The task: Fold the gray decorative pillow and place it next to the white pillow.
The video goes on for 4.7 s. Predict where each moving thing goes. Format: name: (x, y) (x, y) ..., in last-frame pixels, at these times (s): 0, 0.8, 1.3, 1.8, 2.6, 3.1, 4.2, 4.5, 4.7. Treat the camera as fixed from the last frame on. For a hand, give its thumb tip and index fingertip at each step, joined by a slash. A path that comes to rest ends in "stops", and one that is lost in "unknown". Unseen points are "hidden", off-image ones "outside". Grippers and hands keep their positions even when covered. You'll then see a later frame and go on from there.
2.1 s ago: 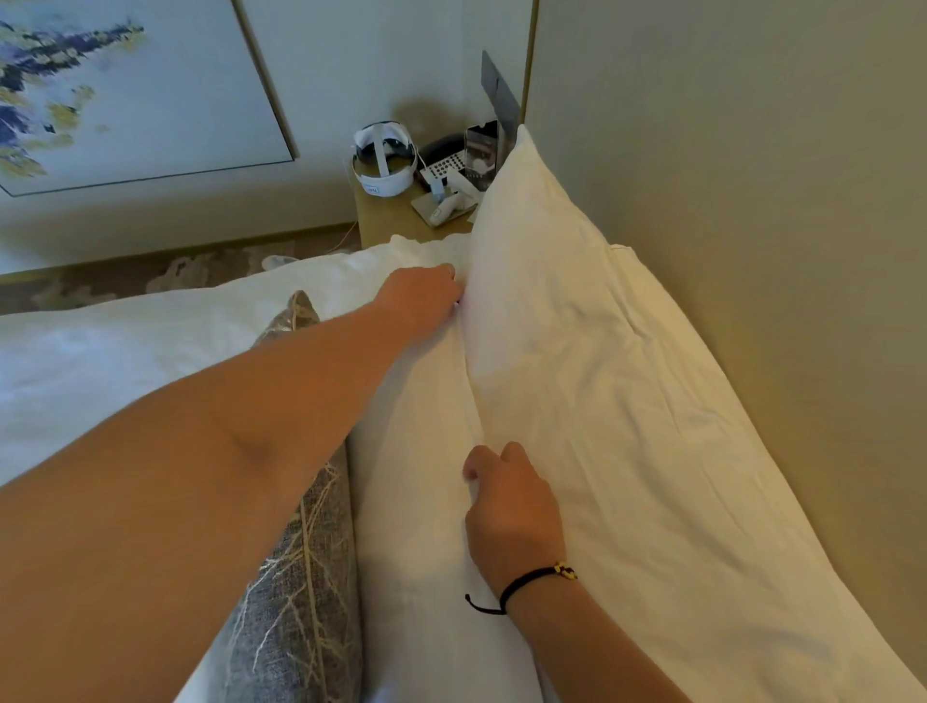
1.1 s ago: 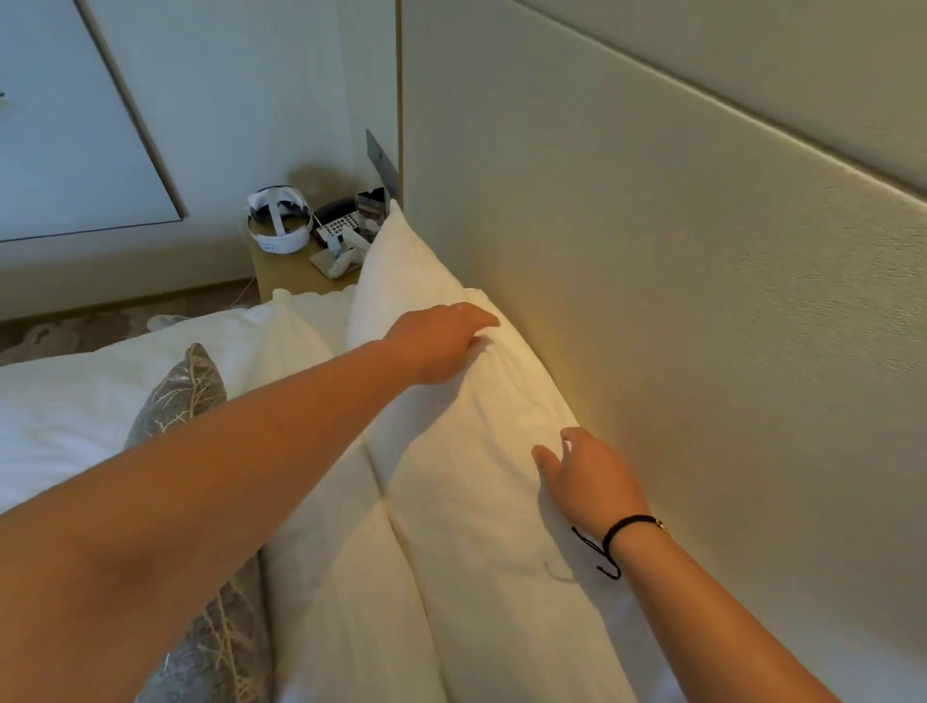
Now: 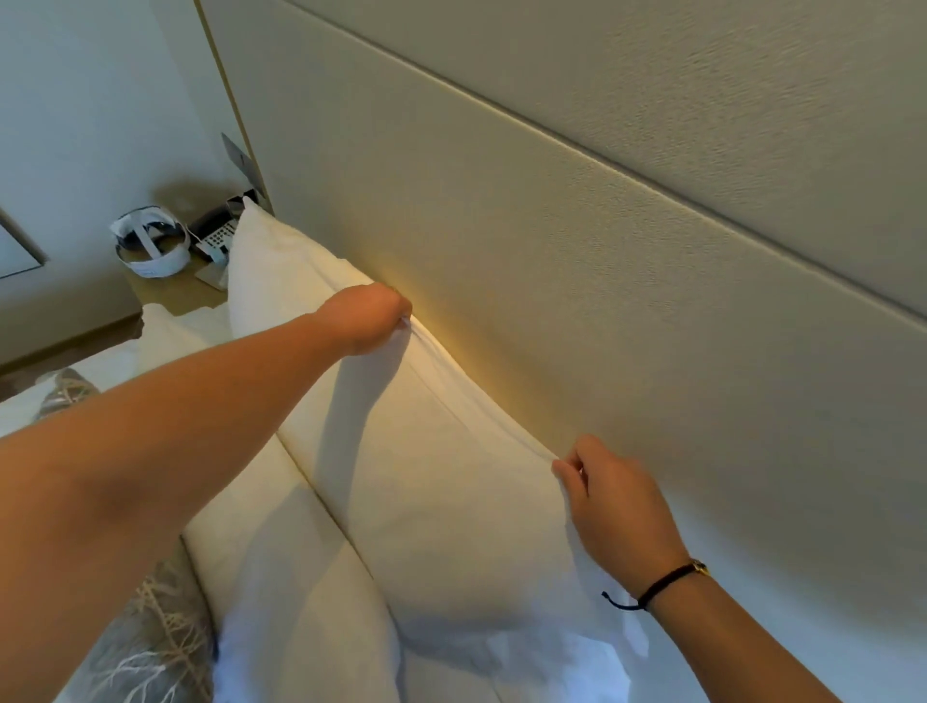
large white pillow: (420, 457) (389, 435) (376, 424) (376, 408) (421, 413) stops
smaller white pillow: (275, 551) (275, 551) (275, 551) (275, 551) (275, 551) (275, 551) (275, 551) (275, 551) (319, 508)
gray branch-patterned pillow: (138, 602) (138, 602) (138, 602) (128, 595) (112, 585) (173, 578) (198, 542) (131, 547) (132, 549)
left hand: (402, 317)/(399, 322) (416, 311)/(417, 314) (331, 258)/(341, 254) (331, 231)/(336, 242) (46, 511)/(35, 505) (71, 642)/(51, 640) (157, 577)/(136, 571) (236, 533)/(148, 529) (279, 557)/(157, 539)
right hand: (558, 456)/(578, 481) (436, 365)/(425, 358) (451, 352)/(426, 351) (452, 348)/(436, 349) (115, 547)/(111, 505) (53, 681)/(39, 613) (108, 575)/(109, 546) (267, 538)/(288, 498) outside/(396, 590)

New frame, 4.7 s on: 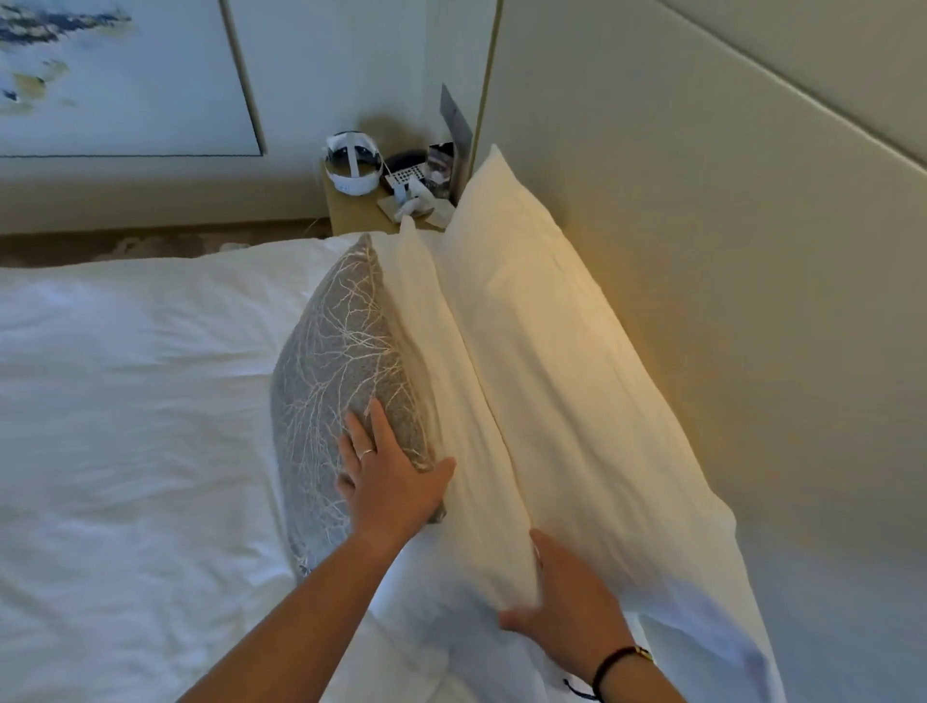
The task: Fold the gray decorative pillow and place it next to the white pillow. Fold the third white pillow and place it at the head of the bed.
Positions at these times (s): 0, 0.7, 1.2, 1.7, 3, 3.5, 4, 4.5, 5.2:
large white pillow: (579, 399) (579, 399) (579, 399) (574, 428) hidden hidden hidden hidden hidden
smaller white pillow: (463, 435) (474, 482) (497, 501) (502, 511) hidden hidden hidden hidden hidden
gray branch-patterned pillow: (348, 399) (350, 410) (359, 448) (359, 448) hidden hidden hidden hidden hidden
left hand: (451, 457)/(369, 400) (444, 487)/(385, 421) (492, 561)/(445, 491) (577, 641)/(546, 561) outside unknown
right hand: (490, 619)/(525, 530) (581, 660)/(611, 696) (714, 693)/(737, 644) outside unknown

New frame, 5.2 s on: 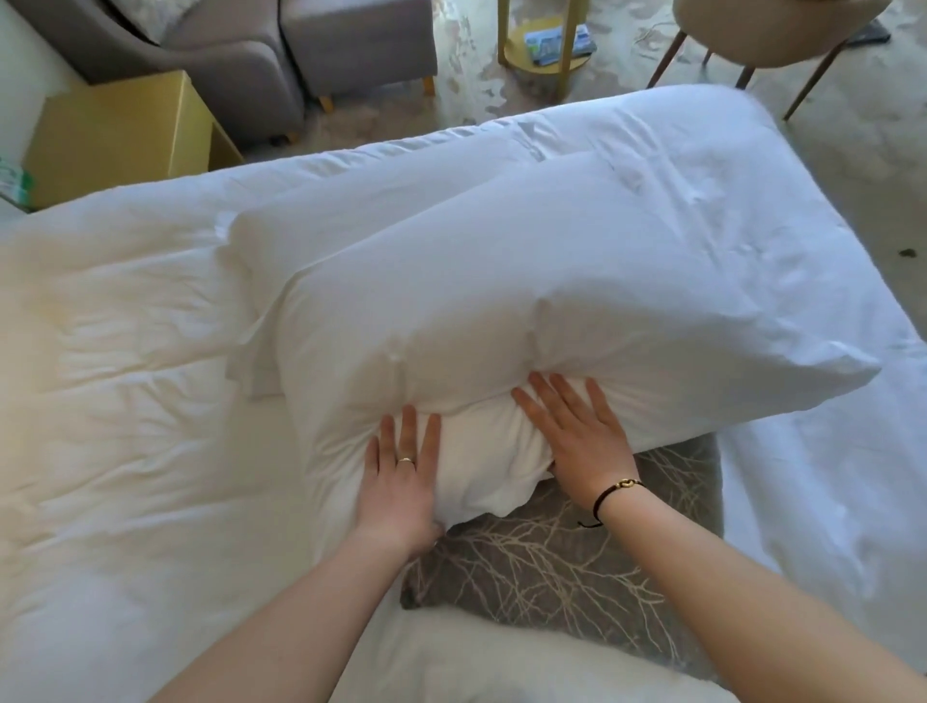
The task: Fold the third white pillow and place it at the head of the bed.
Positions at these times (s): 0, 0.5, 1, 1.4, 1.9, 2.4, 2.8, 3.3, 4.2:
large white pillow: (521, 319) (522, 326) (472, 375) (292, 481) (108, 564) (96, 587) (97, 608) (89, 617) outside
left hand: (448, 513)/(424, 413) (418, 494)/(415, 411) (184, 493)/(166, 432) outside outside outside outside outside outside
right hand: (559, 456)/(527, 385) (561, 441)/(544, 439) (372, 491)/(368, 499) outside outside outside outside outside outside

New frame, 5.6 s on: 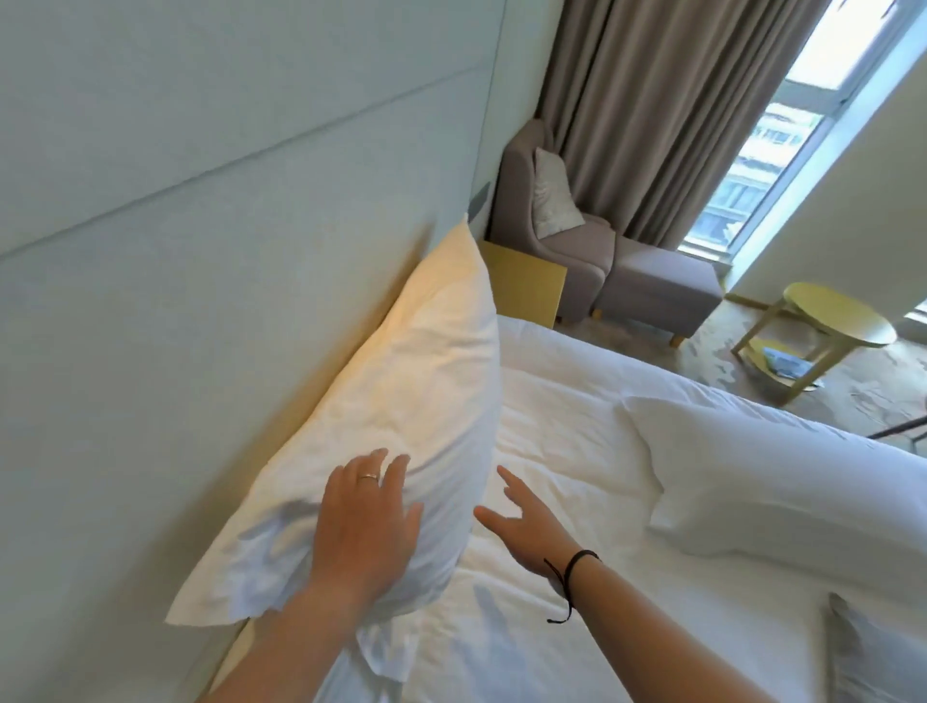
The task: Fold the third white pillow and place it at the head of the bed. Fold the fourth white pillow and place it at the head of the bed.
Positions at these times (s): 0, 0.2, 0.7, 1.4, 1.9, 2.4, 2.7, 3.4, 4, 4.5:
smaller white pillow: (789, 493) (789, 493) (789, 493) (786, 505) (794, 509) (837, 606) (831, 599) (773, 586) (766, 582) (667, 642)
left hand: (417, 507)/(401, 463) (563, 554)/(554, 542) (690, 633)/(680, 631) (716, 546)/(687, 504) (723, 539)/(727, 539) (785, 627)/(755, 634) (709, 636)/(680, 550) (674, 597)/(680, 551) (663, 547)/(671, 550) (699, 594)/(665, 580)
right hand: (475, 507)/(497, 466) (628, 557)/(627, 546) (770, 633)/(767, 629) (755, 611)/(757, 595) (778, 616)/(789, 597) (801, 663)/(816, 587) (731, 619)/(730, 552) (816, 651)/(807, 572) (841, 616)/(844, 618) (687, 610)/(689, 612)

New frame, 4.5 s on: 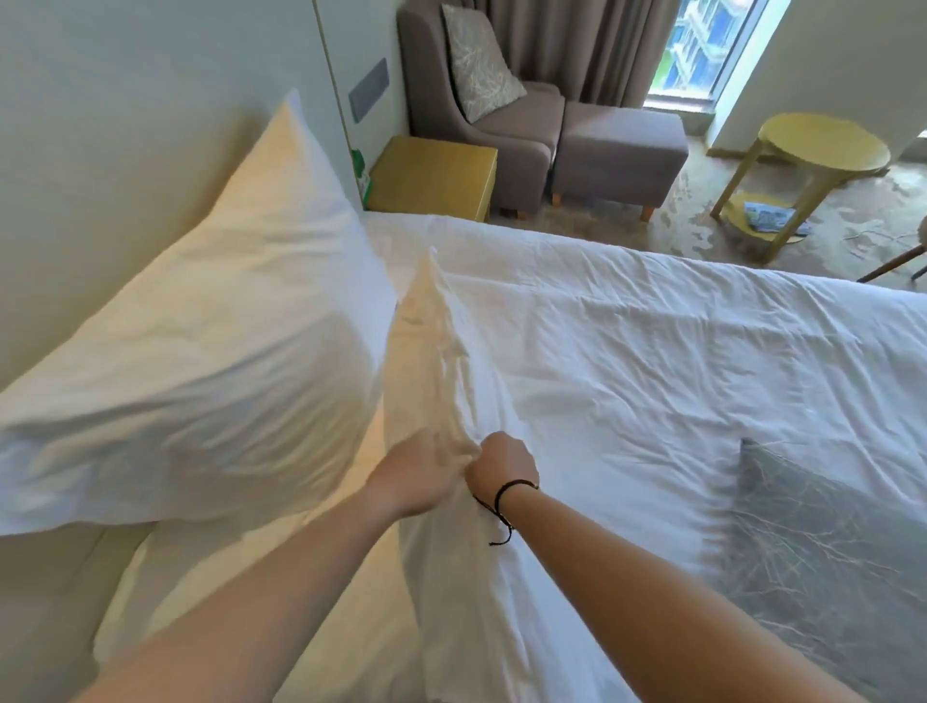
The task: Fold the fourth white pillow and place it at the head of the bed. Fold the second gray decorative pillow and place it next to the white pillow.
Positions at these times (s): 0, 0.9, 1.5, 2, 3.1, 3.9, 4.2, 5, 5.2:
smaller white pillow: (463, 500) (425, 527) (445, 517) (421, 406) (384, 377) (377, 384) stops
gray branch-patterned pillow: (833, 580) (833, 580) (833, 580) (833, 580) (833, 580) (833, 580) (833, 580) outside outside
left hand: (469, 449)/(454, 443) (388, 567)/(365, 581) (433, 587)/(410, 609) (347, 404)/(310, 425) (205, 479)/(190, 453) (436, 529)/(439, 519) (577, 577)/(574, 567) (680, 596)/(676, 596) (730, 604)/(719, 611)
right hand: (484, 467)/(482, 469) (414, 507)/(390, 516) (440, 461)/(430, 479) (425, 314)/(411, 318) (306, 440)/(363, 394) (531, 534)/(569, 496) (715, 597)/(768, 597) (751, 648)/(769, 618) (803, 646)/(795, 612)

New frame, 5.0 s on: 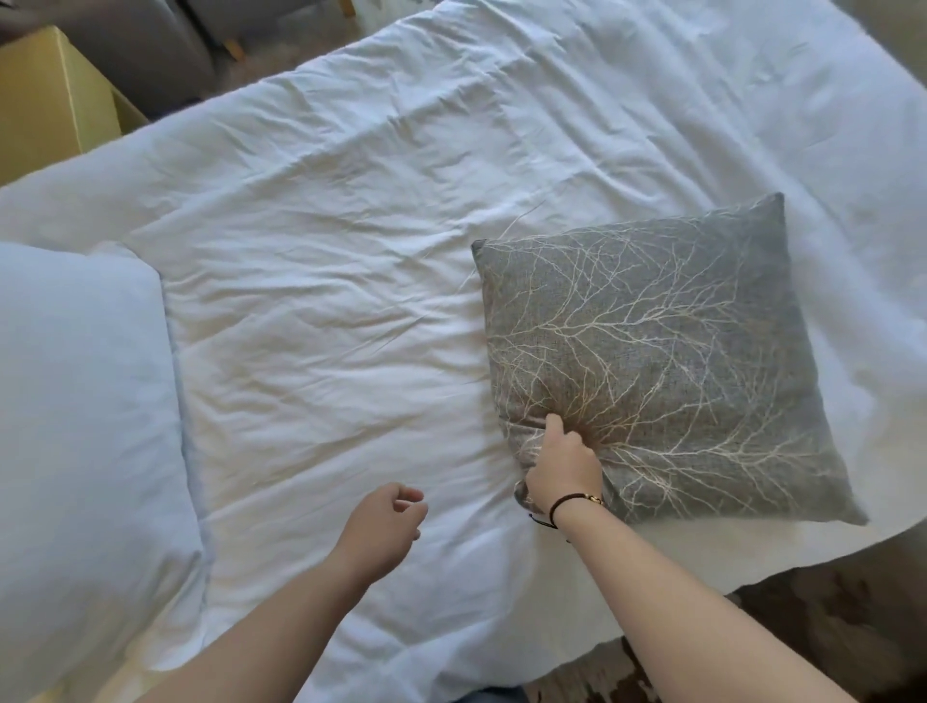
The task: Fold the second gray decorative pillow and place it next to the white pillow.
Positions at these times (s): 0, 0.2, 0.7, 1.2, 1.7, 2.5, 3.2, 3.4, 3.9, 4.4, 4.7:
gray branch-patterned pillow: (659, 370) (658, 371) (371, 372) (275, 476) (304, 468) outside outside stops
left hand: (420, 501)/(424, 499) (459, 483)/(460, 491) (221, 346)/(240, 293) (151, 694)/(142, 494) (40, 683)/outside outside outside outside outside outside outside
right hand: (543, 470)/(552, 427) (569, 450)/(561, 414) (273, 412)/(323, 322) (231, 485)/(108, 305) (256, 442)/(261, 383) outside outside outside outside outside outside

